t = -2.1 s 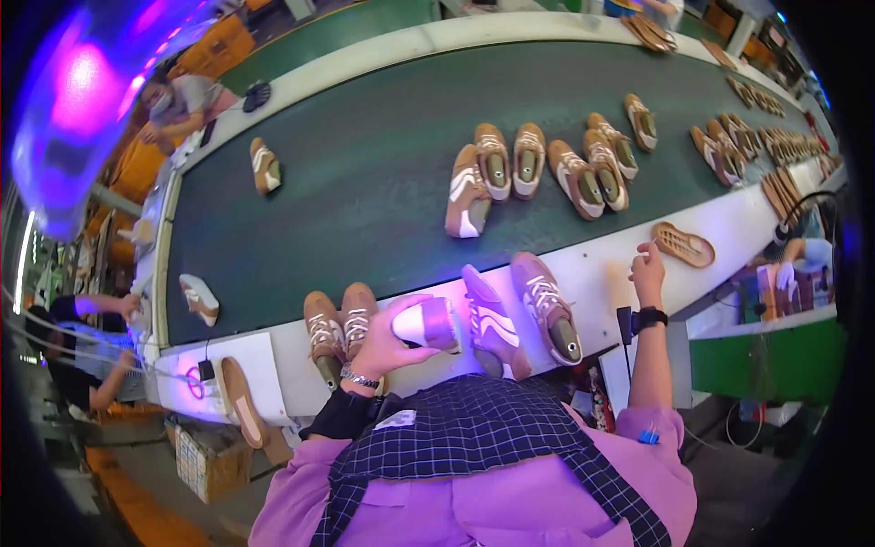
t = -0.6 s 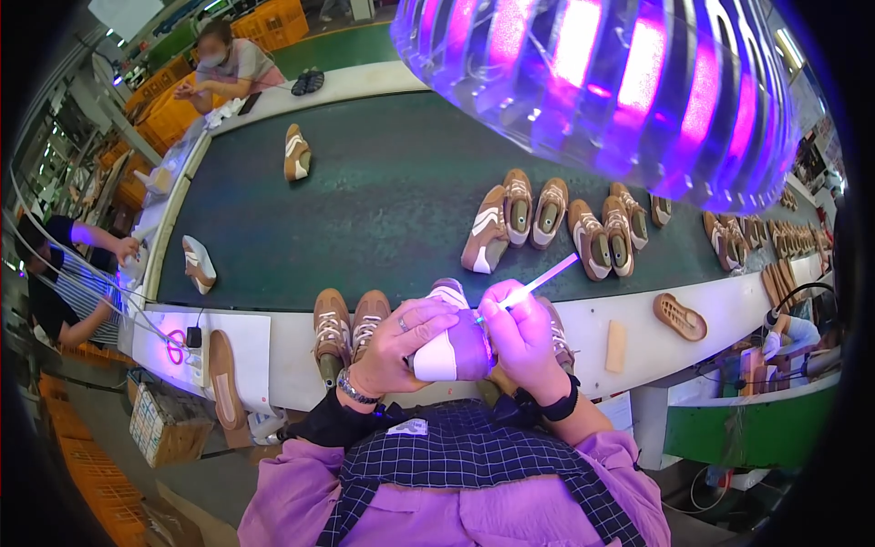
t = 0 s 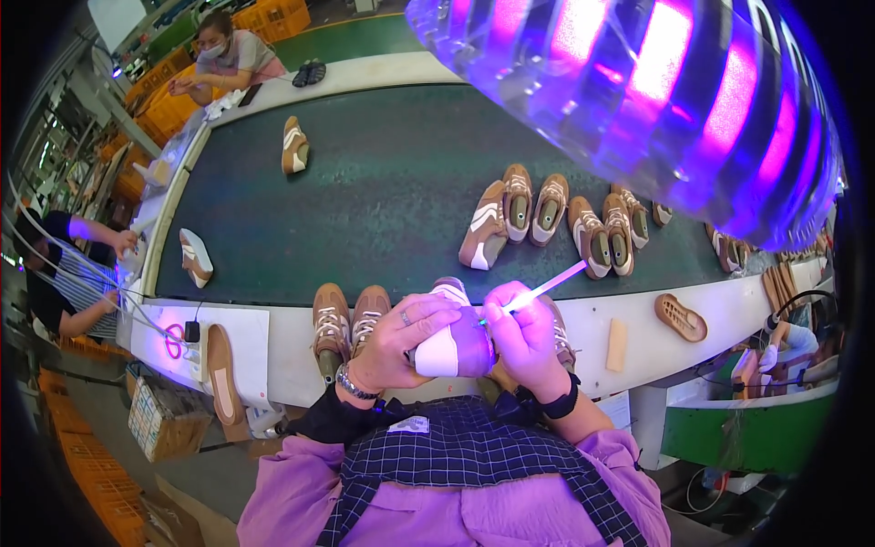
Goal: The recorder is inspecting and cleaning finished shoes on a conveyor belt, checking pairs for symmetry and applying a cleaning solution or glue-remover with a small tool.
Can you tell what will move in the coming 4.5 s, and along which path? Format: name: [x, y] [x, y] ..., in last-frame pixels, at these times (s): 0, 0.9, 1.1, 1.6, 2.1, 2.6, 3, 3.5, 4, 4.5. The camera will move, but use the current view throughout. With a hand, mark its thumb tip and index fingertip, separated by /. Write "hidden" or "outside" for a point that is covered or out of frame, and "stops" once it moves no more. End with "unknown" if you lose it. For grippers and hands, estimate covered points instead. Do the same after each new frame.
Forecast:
brown sneaker with white stripes: [452, 340] [452, 337] [451, 335] [450, 335] [449, 332] [447, 341] [447, 343] [448, 345] [441, 343] [429, 342]
thin white applicator tool with green tip: [536, 291] [542, 306] [543, 312] [543, 326] [543, 344] [553, 323] [543, 322] [543, 318] [530, 327] [515, 342]
right hand: [488, 309]/[485, 309] [491, 319]/[487, 318] [491, 322]/[486, 322] [488, 334]/[488, 333] [492, 340]/[488, 340] [509, 327]/[504, 330] [492, 330]/[489, 331] [491, 333]/[489, 336] [484, 339]/[480, 344] [506, 344]/[516, 331]

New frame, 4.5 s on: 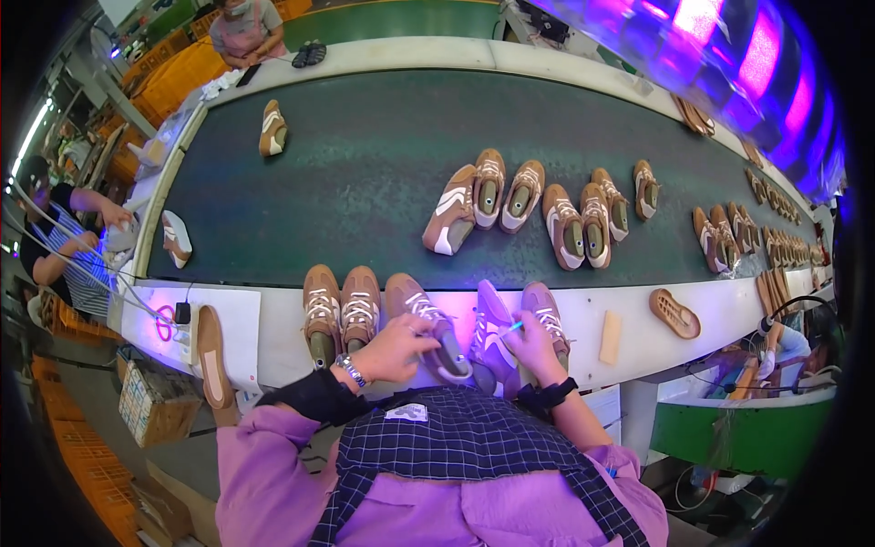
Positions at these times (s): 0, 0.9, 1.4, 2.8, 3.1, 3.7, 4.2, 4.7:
brown sneaker with white stripes: [427, 325] [418, 318] [404, 284] [391, 287] [389, 288] [385, 289] [385, 285] [375, 283]
brown sneaker with white stripes: [494, 335] [464, 319] [511, 294] [522, 291] [523, 292] [519, 288] [518, 291] [526, 296]
left hand: [415, 355]/[430, 343] [401, 319]/[413, 323] [386, 292]/[404, 277] [385, 292]/[393, 279] [384, 294]/[391, 279] [382, 294]/[387, 280] [380, 288]/[387, 276] [377, 291]/[380, 276]
right hand: [502, 330]/[512, 317] [481, 312]/[460, 313] [529, 295]/[517, 271] [538, 294]/[524, 279] [537, 296]/[523, 281] [531, 290]/[518, 276] [533, 295]/[518, 281] [532, 302]/[526, 284]

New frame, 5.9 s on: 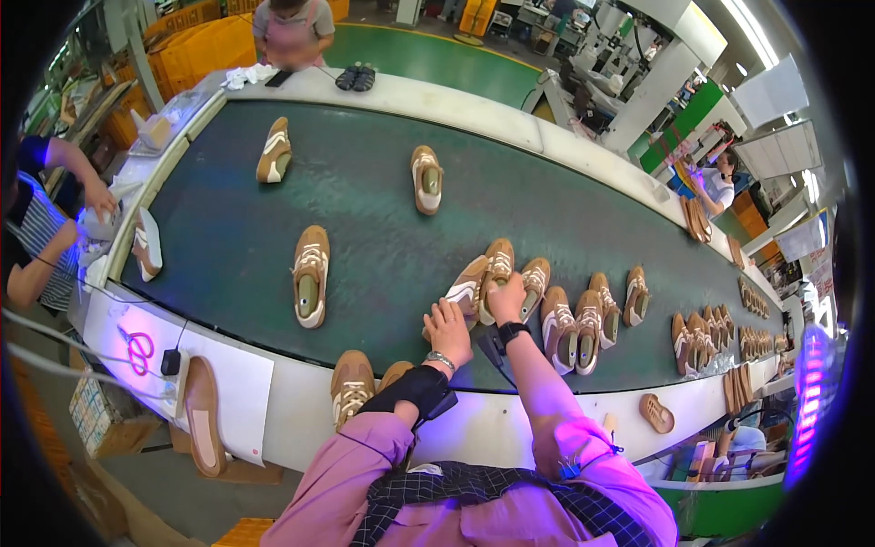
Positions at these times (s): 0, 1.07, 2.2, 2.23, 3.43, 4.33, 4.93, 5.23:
brown sneaker with white stripes: [463, 291] [493, 409] [513, 411] [510, 409] [496, 402] [451, 334] [360, 291] [360, 291]
brown sneaker with white stripes: [496, 273] [549, 414] [589, 408] [589, 409] [589, 407] [573, 425] [510, 209] [463, 159]
brown sneaker with white stripes: [533, 284] [533, 284] [533, 284] [533, 284] [533, 284] [533, 284] [533, 284] [514, 291]
brown sneaker with white stripes: [394, 375] [394, 375] [394, 375] [394, 375] [394, 375] [394, 375] [394, 375] [415, 409]
thin white applicator tool with green tip: hidden hidden hidden hidden hidden hidden [556, 242] [569, 278]
left hand: [464, 340]/[451, 300] [448, 395]/[470, 386] [472, 404]/[475, 380] [470, 403]/[471, 379] [471, 399]/[471, 383] [414, 318]/[433, 309] [429, 414]/[418, 398] [436, 459]/[414, 434]
right hand: [490, 280]/[507, 275] [559, 450]/[553, 406] [598, 408]/[590, 392] [598, 408]/[590, 392] [592, 411]/[584, 397] [583, 422]/[569, 414] [556, 236]/[545, 239] [512, 283]/[529, 290]

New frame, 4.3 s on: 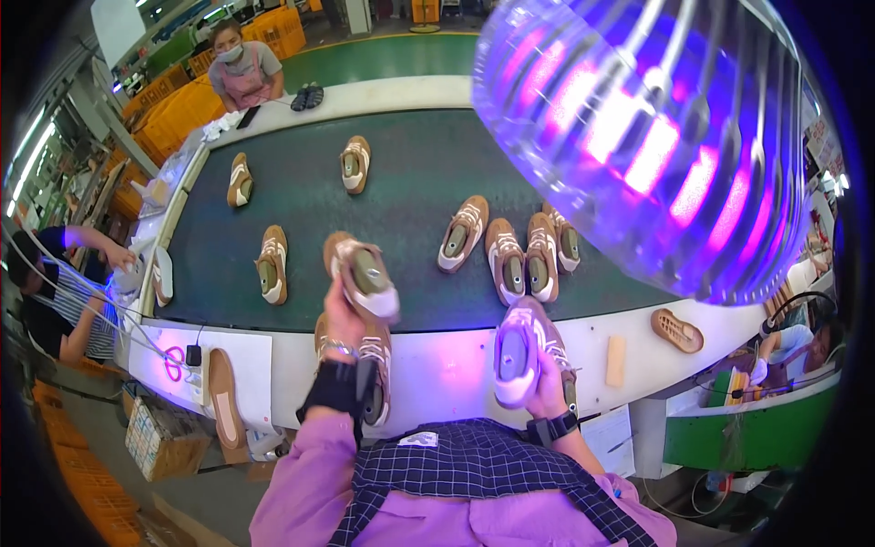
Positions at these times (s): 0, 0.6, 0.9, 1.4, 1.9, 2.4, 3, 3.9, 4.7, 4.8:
brown sneaker with white stripes: [361, 278] [294, 264] stops
brown sneaker with white stripes: [522, 351] [428, 161] [374, 136] stops
brown sneaker with white stripes: [462, 232] [462, 232] [446, 232] [458, 279] [512, 316] [513, 342] [508, 343] [547, 317] stops
brown sneaker with white stripes: [376, 372] [376, 372] [372, 359] [392, 362] [443, 318] [457, 336] [449, 345] [422, 323] stops
thin white applicator tool with green tip: hidden [478, 176] [491, 204] [518, 268] [551, 359] hidden hidden hidden hidden hidden
left hand: [335, 273]/[354, 263] [368, 356]/[360, 344] [385, 400]/[360, 376] [405, 396]/[379, 379] [425, 376]/[418, 325] [462, 394]/[429, 309] [433, 359]/[441, 323] [409, 329]/[415, 315] stops
right hand: [537, 348]/[520, 341] [474, 171]/[468, 177] [452, 228]/[475, 231] [484, 286]/[473, 285] [529, 380]/[531, 334] [529, 341]/[500, 332] [526, 338]/[498, 332] [547, 321]/[539, 307] stops

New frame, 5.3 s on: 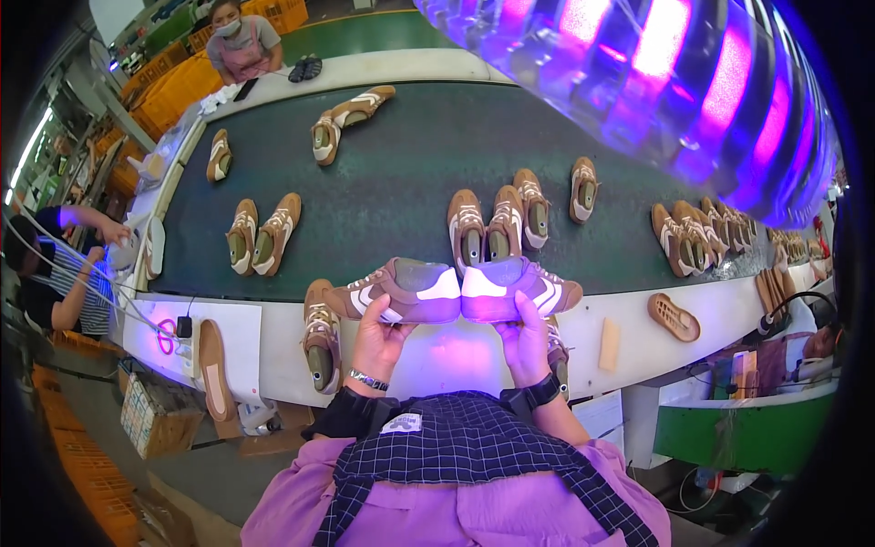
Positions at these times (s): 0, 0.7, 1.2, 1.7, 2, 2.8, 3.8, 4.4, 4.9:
brown sneaker with white stripes: [520, 290] [520, 291] [515, 291] [443, 199] [405, 134] [392, 132] stops
brown sneaker with white stripes: [396, 293] [397, 294] [396, 296] [309, 221] stops
brown sneaker with white stripes: [466, 228] [466, 228] [466, 228] [466, 228] [449, 238] [429, 271] [389, 322] [420, 313] [406, 327]
brown sneaker with white stripes: [555, 350] [555, 350] [555, 350] [555, 350] [555, 350] [555, 350] [555, 350] [531, 323] [474, 330]
left hand: [385, 297]/[391, 286] [386, 299]/[394, 290] [383, 298]/[390, 286] [332, 261]/[335, 261] [370, 308]/[378, 307] [395, 297]/[407, 300] [365, 324]/[392, 320] [392, 329]/[418, 312] [370, 334]/[402, 318]
right hand: [522, 296]/[514, 283] [521, 301]/[516, 288] [521, 305]/[516, 289] [476, 196]/[455, 197] [443, 198]/[452, 197] [448, 291]/[453, 295] [499, 331]/[525, 308] [534, 360]/[529, 333] [495, 333]/[461, 312]

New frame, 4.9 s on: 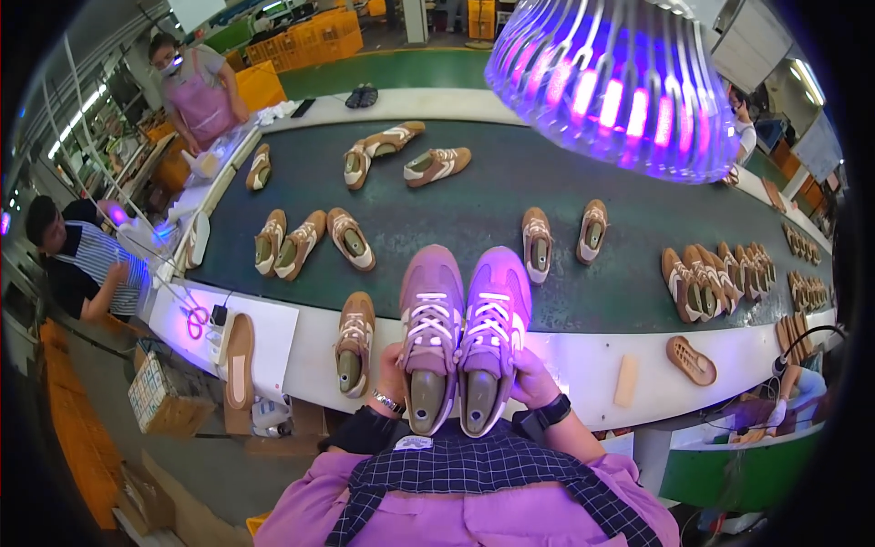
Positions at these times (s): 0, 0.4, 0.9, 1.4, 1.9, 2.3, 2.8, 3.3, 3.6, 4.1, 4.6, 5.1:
brown sneaker with white stripes: [431, 336] [422, 318] [426, 316] [429, 316] [428, 318] [421, 315] [395, 259] [384, 253] [378, 250] [369, 245] stops
brown sneaker with white stripes: [482, 367] [482, 367] [482, 367] [482, 367] [482, 367] [482, 367] [482, 367] [482, 367] [482, 367] [482, 343] [477, 295] [453, 326]
brown sneaker with white stripes: [492, 338] [535, 312] [546, 319] [545, 321] [544, 319] [550, 317] [537, 351] [493, 200] [473, 149] [454, 176] stops
brown sneaker with white stripes: [536, 245] [536, 245] [536, 245] [536, 245] [536, 245] [536, 245] [536, 245] [523, 234] [518, 229] [527, 299] [530, 302] [510, 325]
left hand: [397, 342]/[428, 331] [400, 313]/[417, 298] [407, 317]/[418, 308] [411, 318]/[422, 309] [409, 320]/[421, 312] [408, 319]/[415, 307] [371, 256]/[397, 253] [434, 346]/[433, 347] [458, 372]/[443, 374] [459, 362]/[457, 346] [442, 340]/[439, 285] [418, 329]/[447, 318]
right hand: [512, 350]/[483, 330] [549, 311]/[532, 294] [555, 320]/[541, 309] [552, 321]/[540, 309] [551, 322]/[538, 312] [552, 323]/[543, 310] [556, 347]/[533, 340] [519, 195]/[506, 197] [502, 247]/[522, 243] [531, 325]/[522, 313] [540, 364]/[542, 320] [550, 347]/[516, 323]

